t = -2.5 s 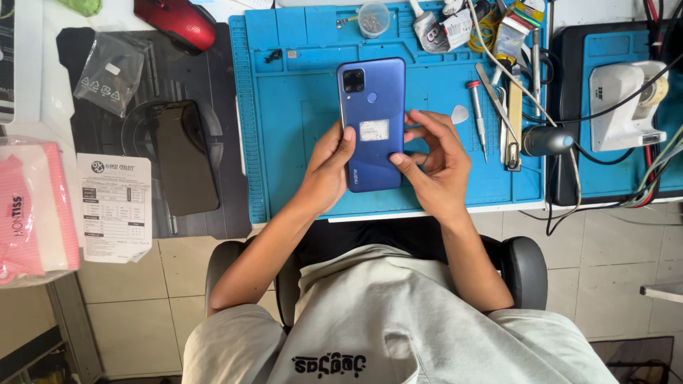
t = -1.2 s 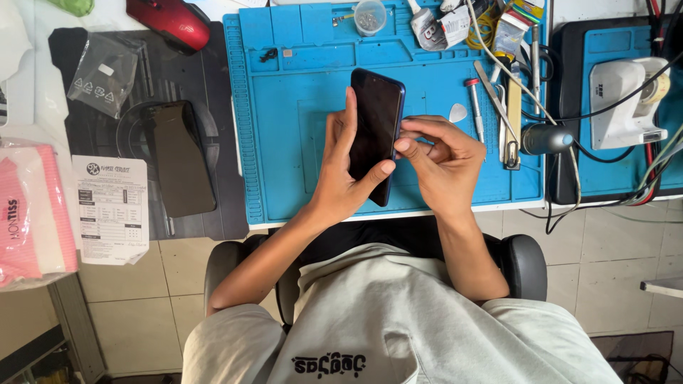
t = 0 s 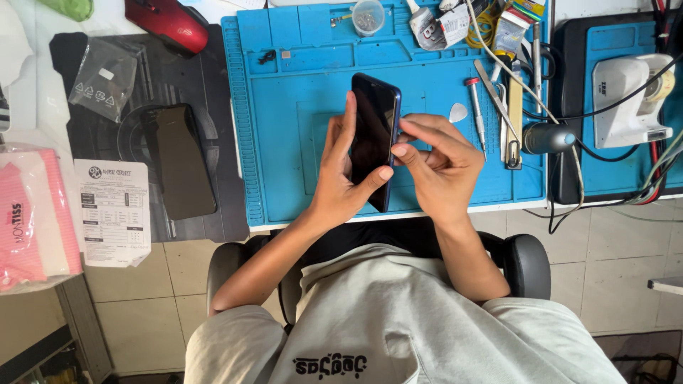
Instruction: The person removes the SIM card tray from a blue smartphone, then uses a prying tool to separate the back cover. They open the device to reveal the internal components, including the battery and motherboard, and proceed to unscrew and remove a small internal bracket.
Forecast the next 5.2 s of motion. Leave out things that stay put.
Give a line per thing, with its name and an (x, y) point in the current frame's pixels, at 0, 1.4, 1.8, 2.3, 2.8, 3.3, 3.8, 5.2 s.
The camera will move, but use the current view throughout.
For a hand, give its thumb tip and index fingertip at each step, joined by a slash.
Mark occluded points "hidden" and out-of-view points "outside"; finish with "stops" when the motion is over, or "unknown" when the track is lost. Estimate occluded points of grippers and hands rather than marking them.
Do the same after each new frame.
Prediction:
left hand: (394, 171)/(345, 95) (393, 172)/(348, 96) (394, 173)/(346, 97) (392, 171)/(342, 97) (393, 172)/(340, 102) (391, 169)/(340, 94) (391, 172)/(345, 101) (375, 162)/(351, 93)
right hand: (397, 144)/(403, 122) (401, 128)/(403, 127) (399, 133)/(405, 116) (394, 136)/(398, 132) (397, 135)/(398, 133) (392, 133)/(397, 129) (400, 124)/(401, 125) (381, 153)/(406, 130)

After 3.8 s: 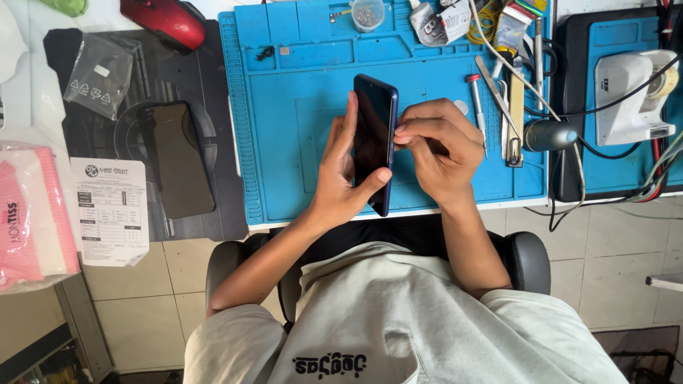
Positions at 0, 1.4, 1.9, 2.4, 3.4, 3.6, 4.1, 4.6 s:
blue smartphone: (375, 142) (372, 142) (371, 142) (370, 148) (354, 136) (355, 139) (357, 145) (362, 149)
small scrap of clear tape: hidden (384, 145) (385, 148) (382, 141) (360, 159) (375, 166) hidden hidden
left hand: (393, 172)/(345, 99) (376, 162)/(352, 92) (374, 161)/(351, 91) (364, 161)/(366, 98) (346, 146)/(358, 92) (335, 146)/(369, 110) (322, 138)/(371, 131) (347, 163)/(368, 109)
right hand: (402, 123)/(403, 125) (382, 153)/(408, 129) (389, 145)/(403, 139) (390, 141)/(387, 132) (362, 184)/(364, 185) (382, 176)/(385, 169) (375, 156)/(377, 142) (366, 149)/(372, 137)

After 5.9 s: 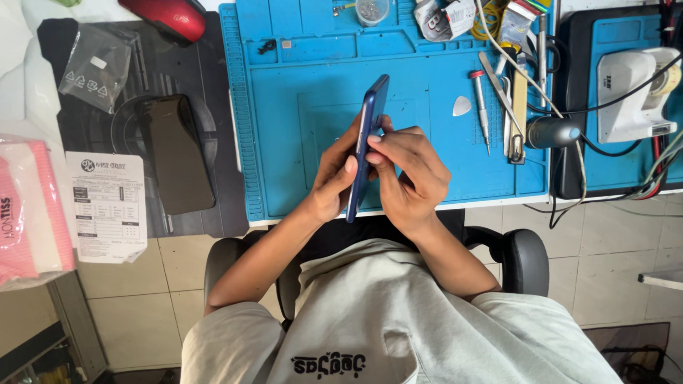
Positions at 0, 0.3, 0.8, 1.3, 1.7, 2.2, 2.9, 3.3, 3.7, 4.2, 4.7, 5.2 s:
blue smartphone: (366, 146) (368, 147) (368, 149) (371, 150) (365, 148) (352, 139) (379, 137) (375, 134) (379, 138) stops
small scrap of clear tape: hidden hidden hidden hidden (366, 169) (400, 153) (445, 132) (452, 131) hidden hidden hidden hidden
left hand: (350, 162)/(375, 111) (354, 163)/(377, 111) (353, 165)/(377, 107) (359, 167)/(372, 100) (353, 162)/(370, 98) (334, 140)/(360, 88) (388, 151)/(347, 92) (381, 146)/(350, 94) (389, 151)/(349, 96) (371, 166)/(339, 92) (285, 189)/(278, 184) (208, 218)/(193, 219)
right hand: (369, 149)/(376, 138) (372, 150)/(376, 145) (372, 145)/(376, 141) (385, 142)/(380, 146) (377, 166)/(375, 175) (365, 208)/(363, 216) (452, 136)/(452, 125) (456, 132)/(457, 123) (440, 148)/(446, 141) (373, 155)/(381, 151) (296, 173)/(295, 167) (225, 198)/(216, 189)

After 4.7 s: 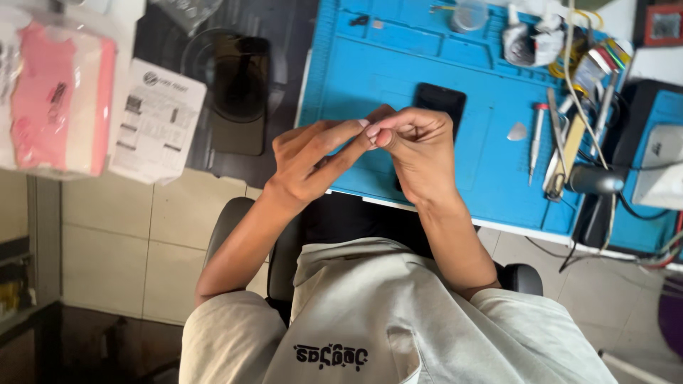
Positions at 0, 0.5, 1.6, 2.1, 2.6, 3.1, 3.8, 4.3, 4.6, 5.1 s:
left hand: (368, 139)/(372, 130) (286, 144)/(278, 137) (196, 183)/(195, 185) (255, 138)/(251, 121) (276, 66)/(262, 45) (258, 91)/(237, 75) (301, 163)/(288, 138) (459, 239)/(474, 209) (479, 167)/(495, 147) (441, 127)/(441, 78)
right hand: (378, 131)/(378, 125) (301, 133)/(294, 123) (271, 128)/(264, 70) (491, 79)/(498, 47) outside outside outside outside (675, 219)/(670, 225) (675, 210)/(675, 217)

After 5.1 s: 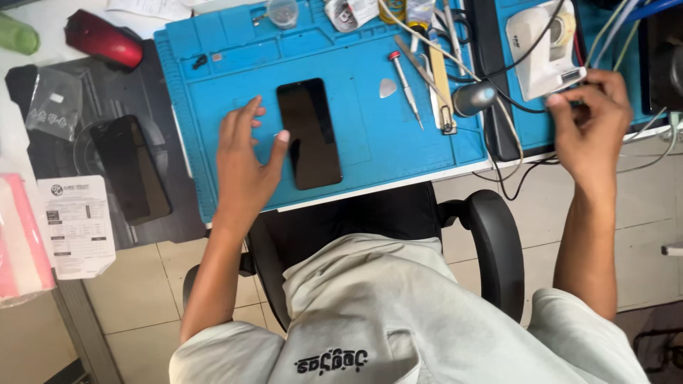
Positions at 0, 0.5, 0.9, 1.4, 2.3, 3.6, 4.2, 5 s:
blue smartphone: (308, 133) (332, 132) (312, 116) (293, 110) (291, 108) (297, 110) stops
strip of clear tape: hidden (397, 92) (346, 88) (302, 105) (317, 113) (321, 129) (318, 127) (320, 122)
left hand: (287, 137)/(260, 100) (360, 144)/(288, 91) (335, 119)/(292, 79) (264, 114)/(269, 69) (289, 112)/(269, 70) (304, 107)/(272, 73) stops
right hand: (555, 98)/(559, 104) (404, 105)/(404, 104) (349, 102)/(351, 99) (310, 119)/(305, 109) (325, 124)/(323, 120) (333, 153)/(327, 145) (326, 142)/(325, 131) (332, 126)/(333, 125)

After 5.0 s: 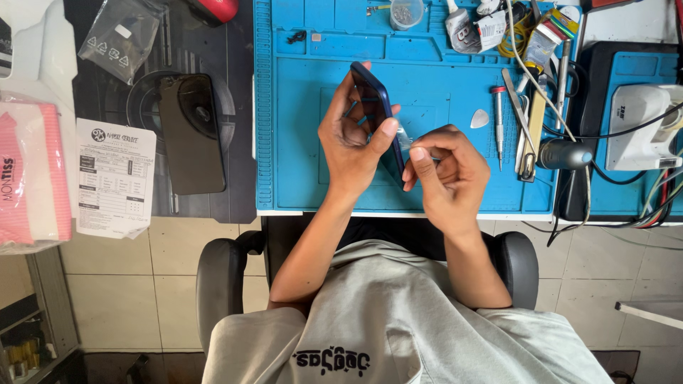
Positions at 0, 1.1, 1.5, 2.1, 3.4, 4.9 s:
blue smartphone: (381, 122) (388, 123) (389, 121) (386, 122) (396, 123) (396, 123)
strip of clear tape: (403, 140) (410, 144) (414, 147) (408, 144) (416, 127) hidden
left hand: (394, 120)/(363, 65) (406, 122)/(369, 64) (407, 124)/(370, 64) (404, 122)/(369, 62) (403, 122)/(377, 65) (399, 133)/(377, 70)
right hand: (416, 149)/(417, 147) (423, 153)/(428, 160) (440, 148)/(426, 143) (412, 155)/(414, 164) (380, 193)/(412, 123) (383, 187)/(417, 101)

